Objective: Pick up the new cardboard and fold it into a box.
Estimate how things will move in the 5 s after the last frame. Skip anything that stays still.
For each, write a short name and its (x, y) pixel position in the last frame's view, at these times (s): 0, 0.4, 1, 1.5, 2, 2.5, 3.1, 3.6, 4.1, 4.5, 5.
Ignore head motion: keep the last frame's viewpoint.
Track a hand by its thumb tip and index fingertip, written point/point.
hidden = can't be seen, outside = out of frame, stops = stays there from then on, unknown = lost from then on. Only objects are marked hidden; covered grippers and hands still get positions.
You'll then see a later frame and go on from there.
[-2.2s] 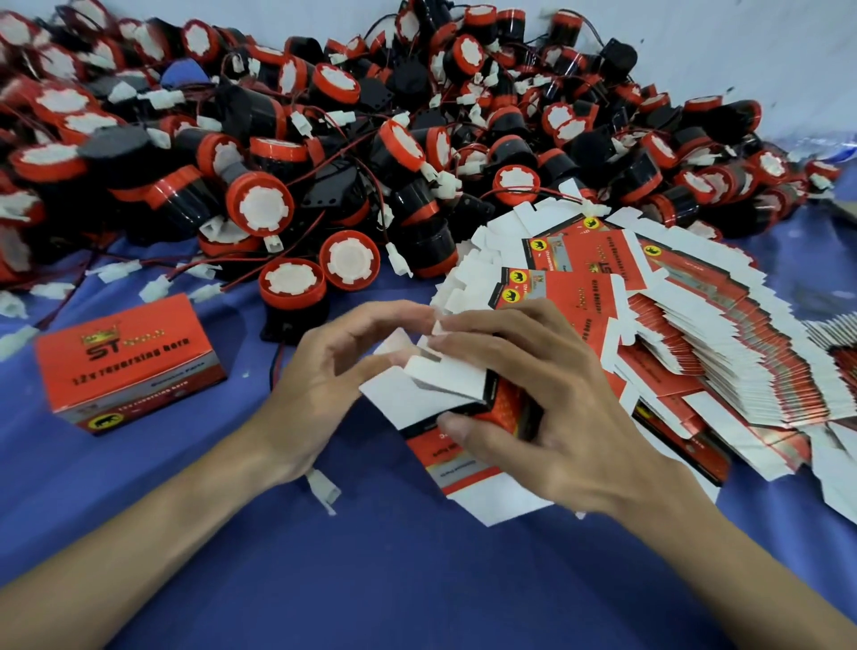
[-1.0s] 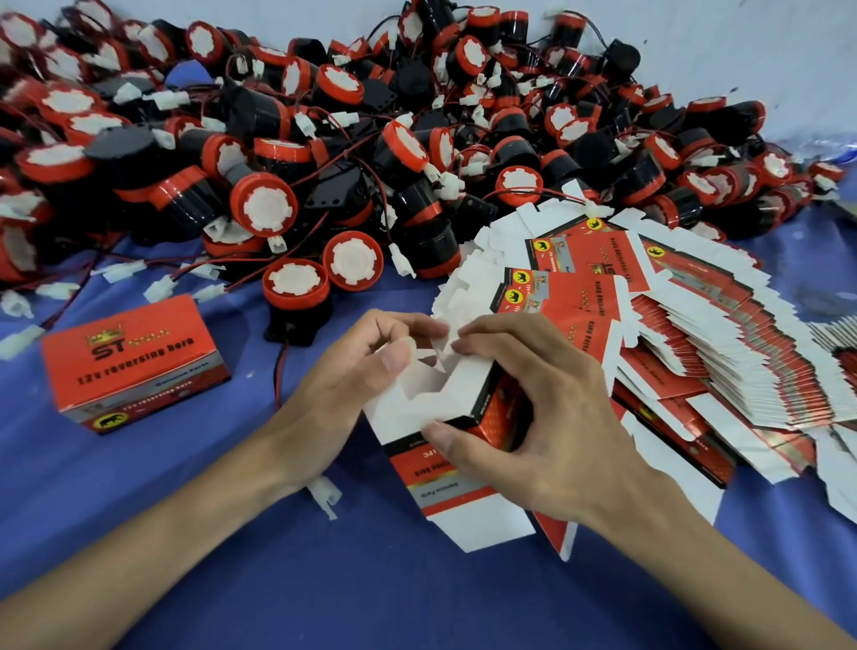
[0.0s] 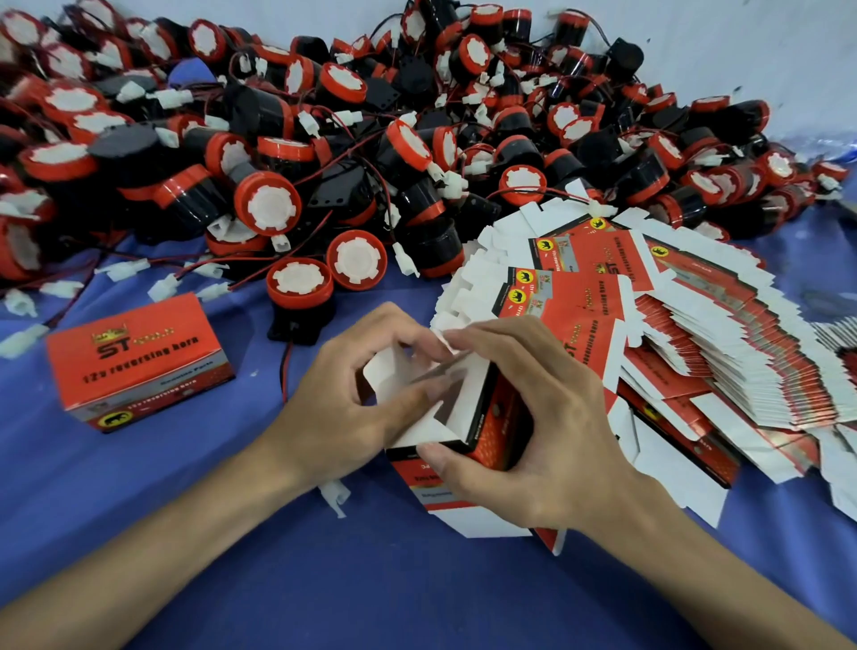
red cardboard horn box: (455, 422) (463, 419) (473, 427) (474, 387) (467, 380) (464, 378) (437, 330) (288, 257) (287, 269) (308, 290) (408, 334)
red and black horn with wire: (300, 295) (300, 295) (300, 295) (300, 295) (300, 295) (300, 295) (300, 295) (300, 295) (373, 302) (431, 308) (501, 315)
left hand: (460, 376)/(450, 356) (457, 379)/(449, 346) (463, 398)/(483, 328) (473, 388)/(468, 309) (483, 410)/(462, 356) (486, 404)/(476, 332) (372, 296)/(433, 303) (281, 234)/(258, 212) (262, 241)/(252, 225) (283, 263)/(286, 239) (410, 345)/(369, 229)
right hand: (426, 430)/(449, 336) (434, 420)/(450, 360) (438, 402)/(445, 381) (465, 374)/(479, 279) (472, 400)/(480, 265) (465, 410)/(472, 270) (485, 339)/(487, 278) (375, 323)/(377, 312) (343, 383)/(370, 352) (451, 286)/(485, 315) (471, 345)/(492, 281)

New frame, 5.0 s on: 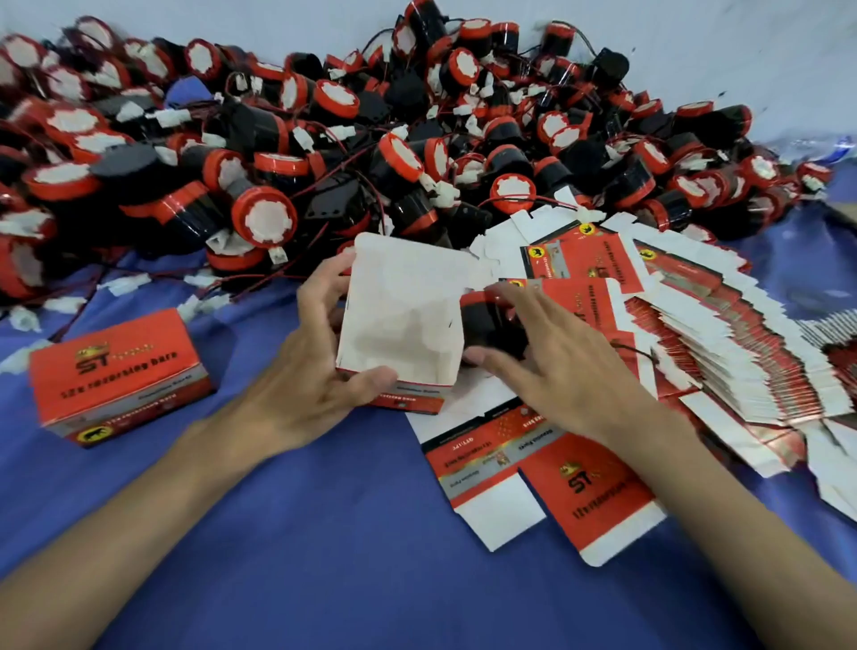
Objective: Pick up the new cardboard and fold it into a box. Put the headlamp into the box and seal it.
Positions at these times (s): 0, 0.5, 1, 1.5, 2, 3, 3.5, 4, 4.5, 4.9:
red cardboard horn box: (402, 342) (407, 348) (397, 347) (407, 349) (399, 360) (403, 362) (393, 356) (393, 330) (402, 351) (389, 327)
red and black horn with wire: (490, 322) (510, 323) (435, 328) (409, 243) (382, 344) (379, 342) (374, 346) (374, 345) (386, 344) (388, 345)
left hand: (404, 352)/(363, 242) (409, 365)/(364, 315) (418, 378)/(364, 309) (415, 376)/(365, 308) (413, 371)/(364, 304) (407, 354)/(361, 296) (410, 365)/(368, 290) (405, 392)/(370, 293) (417, 401)/(372, 296) (416, 393)/(375, 302)
right hand: (464, 351)/(484, 288) (504, 343)/(543, 270) (430, 369)/(427, 292) (431, 314)/(424, 204) (417, 337)/(415, 336) (387, 314)/(409, 299) (375, 332)/(398, 302) (320, 376)/(370, 293) (366, 348)/(347, 323) (374, 346)/(377, 314)

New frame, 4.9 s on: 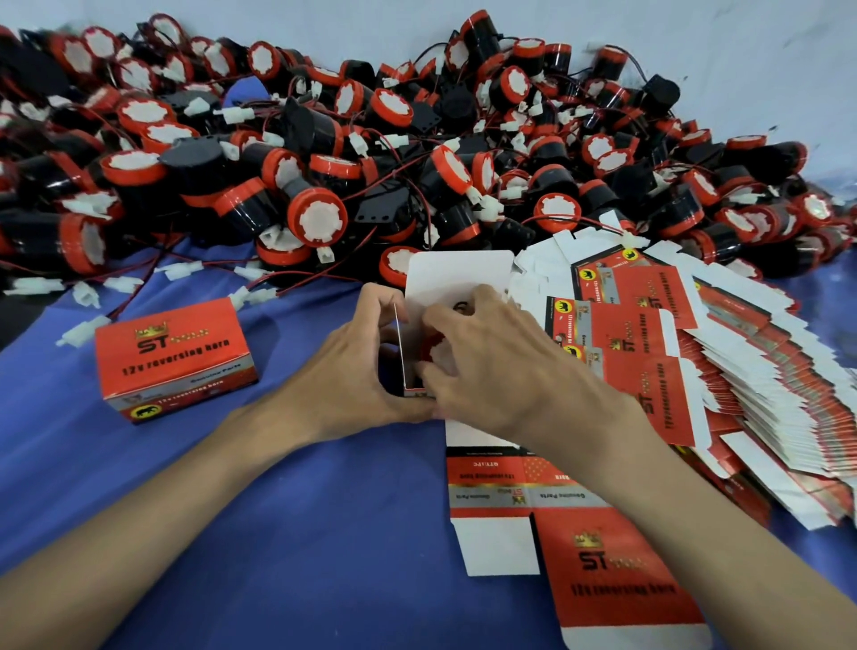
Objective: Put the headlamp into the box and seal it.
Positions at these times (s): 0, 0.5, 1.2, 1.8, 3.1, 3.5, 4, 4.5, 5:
red cardboard horn box: (435, 335) (427, 332) (432, 329) (434, 334) (438, 328) (452, 331) (456, 358) (458, 368) (453, 376)
red and black horn with wire: (439, 354) (433, 352) (427, 357) hidden hidden (440, 362) (459, 353) (448, 356) hidden
left hand: (456, 403)/(424, 310) (447, 402)/(426, 310) (450, 402)/(428, 307) (443, 398)/(423, 311) (452, 409)/(433, 306) (444, 395)/(443, 281) (458, 385)/(460, 335) (464, 378)/(422, 236) (451, 352)/(452, 316)
right hand: (416, 353)/(420, 321) (419, 349)/(441, 327) (424, 363)/(411, 329) (390, 367)/(398, 382) (409, 367)/(414, 392) (395, 420)/(408, 375) (543, 344)/(516, 335) (495, 351)/(542, 255) (502, 340)/(475, 323)

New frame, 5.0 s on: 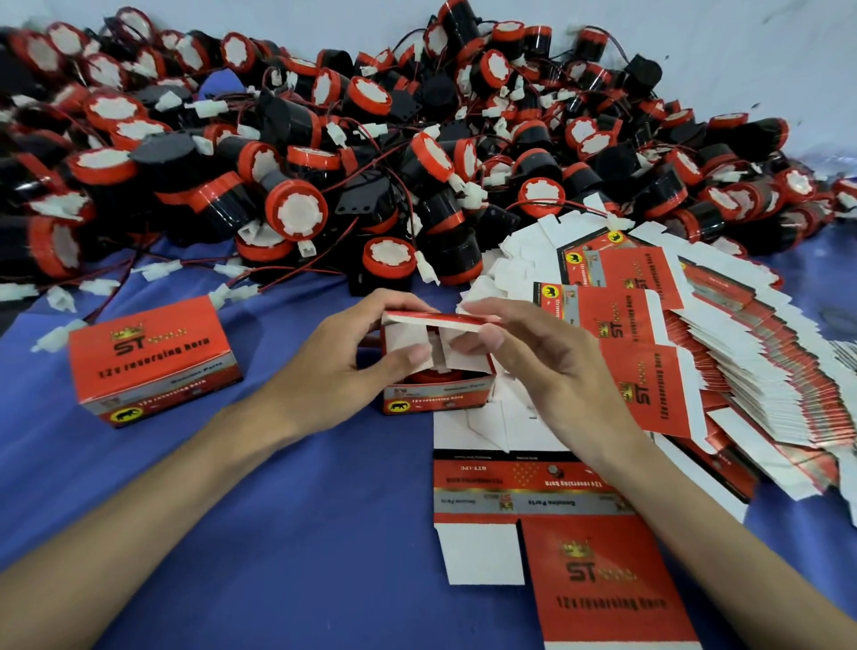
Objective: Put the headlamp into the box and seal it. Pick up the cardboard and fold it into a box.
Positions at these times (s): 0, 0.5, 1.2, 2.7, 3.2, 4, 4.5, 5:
red cardboard horn box: (437, 365) (441, 364) (446, 370) (276, 317) stops
red cardboard horn box blank: (536, 499) (536, 499) (536, 499) (549, 529) (457, 294) (472, 329) (453, 333) (472, 364)
flat red cardboard box blank: (632, 383) (632, 383) (632, 383) (595, 412) (660, 437) stops
left hand: (435, 340)/(435, 305) (443, 380)/(443, 314) (433, 370)/(452, 331) (498, 484)/(492, 394) (356, 285)/(358, 293) (393, 358)/(424, 333) (387, 375)/(435, 342) (429, 385)/(459, 354)
right hand: (486, 326)/(459, 310) (470, 364)/(459, 318) (467, 372)/(460, 327) (502, 355)/(533, 324) (517, 329)/(559, 247) (448, 425)/(507, 258) (455, 436)/(505, 259) (444, 473)/(491, 272)

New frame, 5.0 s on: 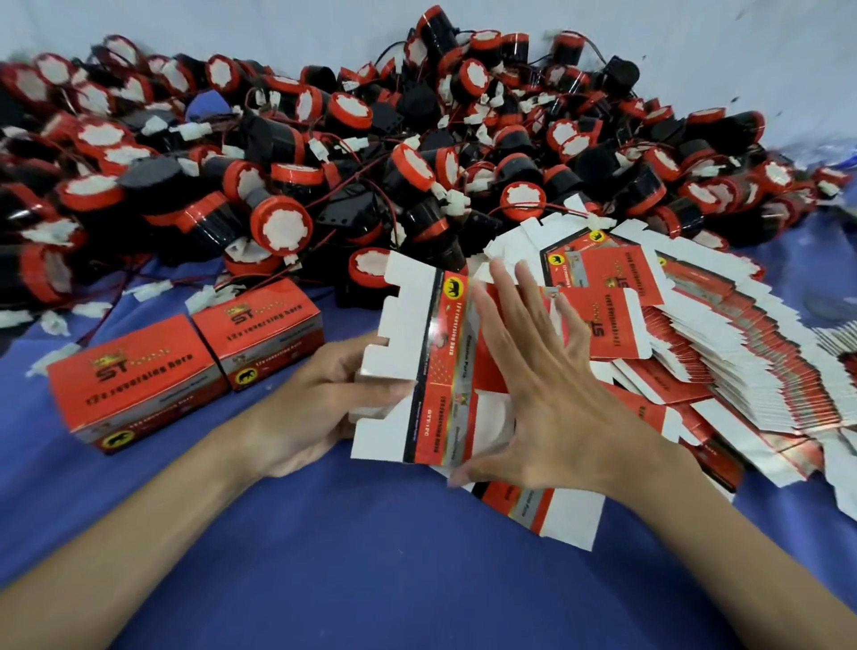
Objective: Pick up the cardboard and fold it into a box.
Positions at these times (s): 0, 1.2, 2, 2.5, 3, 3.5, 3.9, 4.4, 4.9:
red cardboard horn box blank: (442, 369) (460, 413) (442, 401) (449, 394) (453, 403) (453, 411) (450, 410) (458, 408) (446, 417)
left hand: (414, 391)/(441, 359) (432, 415)/(458, 420) (381, 345)/(410, 308) (466, 426)/(461, 326) (473, 474)/(456, 330) (435, 390)/(457, 328) (424, 394)/(437, 309) (441, 377)/(407, 386) (434, 390)/(426, 357)
right hand: (433, 477)/(470, 277) (420, 433)/(448, 313) (412, 458)/(400, 336) (425, 437)/(432, 307) (439, 446)/(429, 370) (421, 461)/(445, 387) (430, 448)/(462, 387) (441, 418)/(472, 387) (429, 432)/(458, 391)

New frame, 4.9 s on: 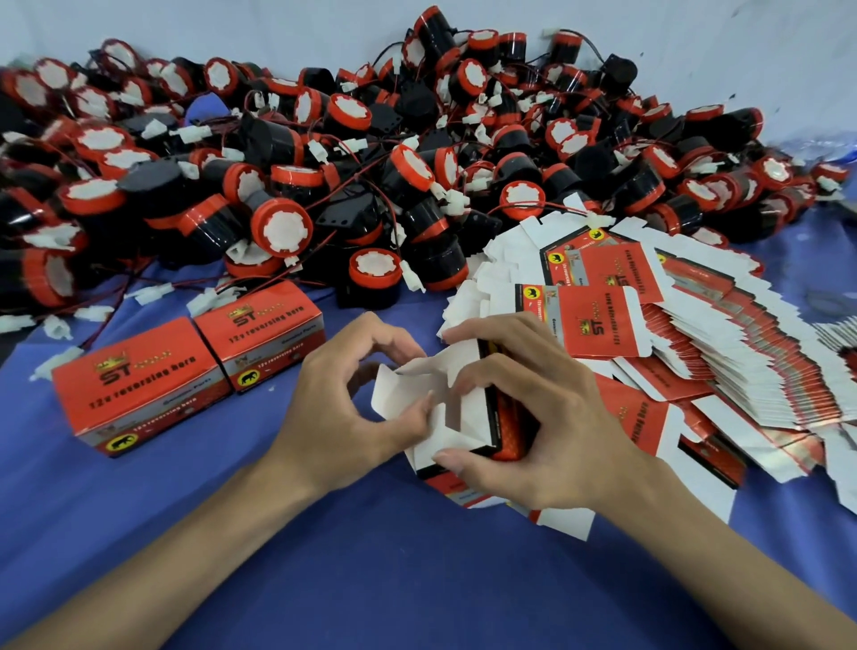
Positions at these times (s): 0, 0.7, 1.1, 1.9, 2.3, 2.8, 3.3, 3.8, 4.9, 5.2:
red cardboard horn box blank: (449, 415) (464, 412) (463, 416) (464, 394) (460, 399) (454, 399) (439, 397) (430, 328) (393, 338) (395, 340)
red and black horn with wire: (374, 276) (374, 276) (374, 276) (374, 276) (374, 276) (374, 276) (374, 276) (374, 276) (650, 178) (565, 200)
left hand: (436, 389)/(427, 357) (421, 381)/(435, 386) (433, 388)/(431, 381) (486, 330)/(446, 277) (455, 384)/(467, 330) (452, 379)/(472, 333) (430, 386)/(464, 324) (453, 388)/(420, 296) (428, 357)/(378, 281) (429, 362)/(383, 284)
right hand: (432, 431)/(459, 390) (427, 421)/(440, 354) (410, 459)/(417, 322) (422, 466)/(461, 297) (418, 466)/(465, 298) (410, 465)/(452, 301) (400, 456)/(448, 295) (447, 364)/(461, 283) (589, 215)/(611, 165) (579, 211)/(531, 206)

